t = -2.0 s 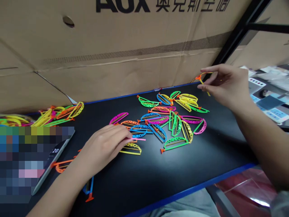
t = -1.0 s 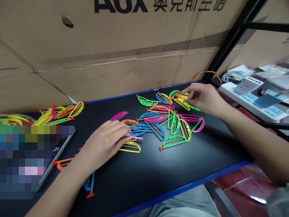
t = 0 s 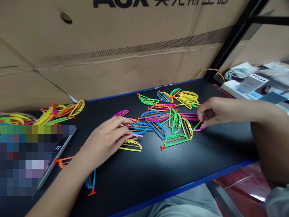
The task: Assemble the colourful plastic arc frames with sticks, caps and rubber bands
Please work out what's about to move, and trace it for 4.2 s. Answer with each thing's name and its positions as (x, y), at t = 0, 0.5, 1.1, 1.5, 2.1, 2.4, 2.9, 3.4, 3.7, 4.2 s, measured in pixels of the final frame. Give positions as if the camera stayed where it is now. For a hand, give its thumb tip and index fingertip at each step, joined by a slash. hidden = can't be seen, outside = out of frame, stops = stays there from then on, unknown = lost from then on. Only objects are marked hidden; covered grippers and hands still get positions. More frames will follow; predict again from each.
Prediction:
pink arc frame: (201, 125) (204, 121) (200, 111) (194, 107) (185, 101) (189, 97) (193, 92) (164, 141) (159, 149) (161, 141)
pink stick: (135, 134) (134, 135) (141, 135) (135, 131) stops
rubber band: hidden hidden (90, 143) (87, 144) (84, 146) (94, 133) (96, 119) (142, 142) (150, 148) (156, 147)
left hand: (131, 135)/(131, 136) (130, 135)/(131, 136) (135, 135)/(136, 136) (112, 123)/(114, 120) (94, 138)/(90, 140) (98, 127)/(97, 125) (104, 114)/(101, 106) (152, 154)/(143, 111) (162, 161)/(156, 126) (172, 161)/(164, 138)
right hand: (198, 126)/(203, 124) (201, 123)/(203, 125) (193, 108)/(193, 112) unknown

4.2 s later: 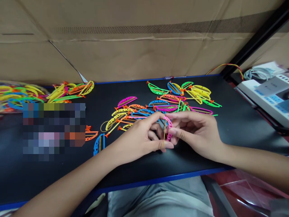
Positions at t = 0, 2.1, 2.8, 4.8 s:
rubber band: (105, 126) (104, 126) hidden (105, 115)
green stick: (214, 115) (210, 113) (200, 106) (195, 109)
left hand: (178, 147)/(171, 126) (102, 129)/(101, 125) (107, 114)/(106, 115) (87, 127)/(88, 125)
right hand: (167, 135)/(165, 119) (205, 113)/(204, 114) (192, 109)/(191, 110) (192, 109)/(194, 113)

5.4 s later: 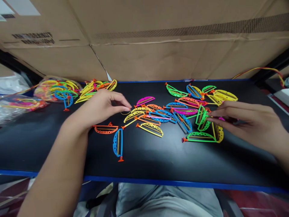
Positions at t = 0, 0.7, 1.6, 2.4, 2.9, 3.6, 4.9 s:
green stick: (221, 119) (188, 142) (188, 143) (187, 148) (215, 106) hidden hidden
orange cap: (135, 127) (183, 145) (182, 146) (184, 150) (200, 105) hidden hidden
pile of colourful arc frames: (186, 112) (186, 112) (186, 112) (186, 112) (187, 112) (183, 117) (182, 118)
yellow arc frame with stick and cap: (151, 129) (151, 129) (151, 129) (151, 129) (151, 129) (158, 126) (154, 126)
left hand: (131, 110)/(130, 112) (185, 147)/(186, 148) (186, 147)/(183, 147) (187, 154)/(184, 150) (158, 127)/(159, 106) (166, 133)/(164, 104) (151, 132)/(149, 98)
right hand: (213, 119)/(211, 123) (190, 147)/(186, 144) (190, 146)/(185, 145) (189, 150)/(189, 156) (207, 105)/(207, 103) (199, 114)/(195, 99) (218, 135)/(209, 97)

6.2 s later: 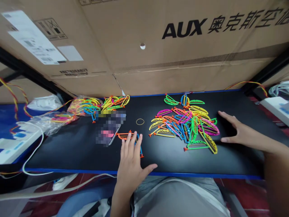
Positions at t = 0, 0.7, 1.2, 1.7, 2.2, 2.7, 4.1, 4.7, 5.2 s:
left hand: (156, 162)/(141, 135) (153, 157)/(141, 134) (153, 156)/(139, 132) (151, 157)/(137, 134) (150, 152)/(146, 137) (149, 152)/(146, 137) (147, 150)/(146, 137) stops
right hand: (217, 135)/(218, 111) (213, 140)/(218, 116) (218, 148)/(225, 122) (218, 148)/(227, 124) (216, 149)/(226, 125) (217, 147)/(221, 123) (215, 140)/(208, 110) (211, 137)/(204, 108) (210, 137)/(204, 108)

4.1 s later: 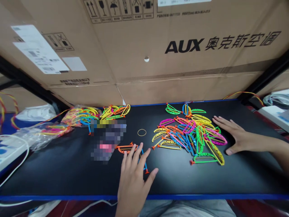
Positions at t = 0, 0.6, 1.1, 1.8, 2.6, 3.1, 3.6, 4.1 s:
pile of colourful arc frames: (190, 133) (190, 133) (190, 133) (190, 133) (189, 129) (190, 126) (194, 129) (194, 129)
yellow arc frame: (158, 134) (158, 134) (158, 134) (158, 134) (158, 134) (158, 134) (160, 144) (166, 152)
yellow stick: (159, 142) (159, 142) (159, 142) (159, 142) (161, 146) (160, 145) (166, 155) (173, 166)
orange cap: (153, 148) (153, 148) (153, 148) (153, 148) (153, 151) (154, 154) (165, 167) (172, 176)
blue arc frame with stick and cap: (144, 160) (144, 160) (144, 160) (141, 149) (142, 147) (143, 148) stops
yellow arc frame with stick and cap: (169, 145) (169, 145) (169, 145) (169, 145) (169, 145) (172, 142) (177, 135) (177, 135)
left hand: (152, 166)/(150, 150) (151, 165)/(150, 149) (152, 164)/(149, 147) (157, 162)/(157, 146) (153, 157)/(157, 159) (150, 154)/(153, 157) (162, 164)/(165, 170) (169, 171)/(171, 178)
right hand: (222, 151)/(211, 118) (218, 148)/(207, 117) (217, 148)/(207, 117) (217, 146)/(207, 117) (198, 155)/(189, 146) (182, 157)/(179, 151) (176, 154)/(168, 145) (175, 161)/(171, 158)

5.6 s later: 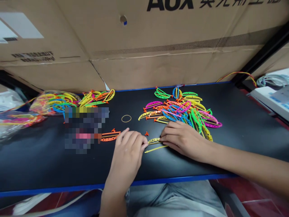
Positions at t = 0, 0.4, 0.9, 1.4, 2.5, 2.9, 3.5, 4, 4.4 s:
yellow arc frame: (154, 140) (154, 142) (158, 143) (155, 140) (154, 138) (158, 140) (157, 136) (144, 132) (144, 132)
yellow stick: (156, 149) (155, 149) (167, 157) (167, 157) (167, 157) (157, 144) (158, 140) (144, 137) (144, 137)
orange cap: (147, 134) (147, 134) (147, 134) (147, 134) (147, 134) (130, 128) (130, 128) hidden hidden
rubber band: (155, 143) (155, 144) (159, 137) (162, 129) (127, 118) stops
blue arc frame with stick and cap: (123, 136) (123, 136) (123, 136) (123, 136) (123, 136) (123, 136) (123, 136) (128, 128) (124, 131)
orange arc frame with stick and cap: (110, 137) (110, 137) (110, 137) (110, 137) (110, 137) (110, 137) (110, 137) (111, 130) (112, 131)
yellow arc frame with stick and cap: (163, 120) (163, 120) (163, 120) (163, 120) (163, 120) (163, 120) (164, 120) (166, 126) (163, 144)
left hand: (143, 142)/(146, 147) (145, 141)/(146, 148) (160, 151)/(156, 138) (153, 143)/(157, 138) (145, 142)/(152, 137) (131, 130)/(135, 125) (148, 146)/(150, 141) (139, 140)/(137, 133) (155, 158)/(161, 162)
right hand: (161, 142)/(160, 143) (162, 143)/(161, 144) (164, 136)/(164, 138) (167, 126)/(167, 129) (164, 142)/(160, 138) (166, 139)/(165, 140) (170, 129)/(170, 127) (172, 127)/(173, 130) (169, 144)/(170, 144)

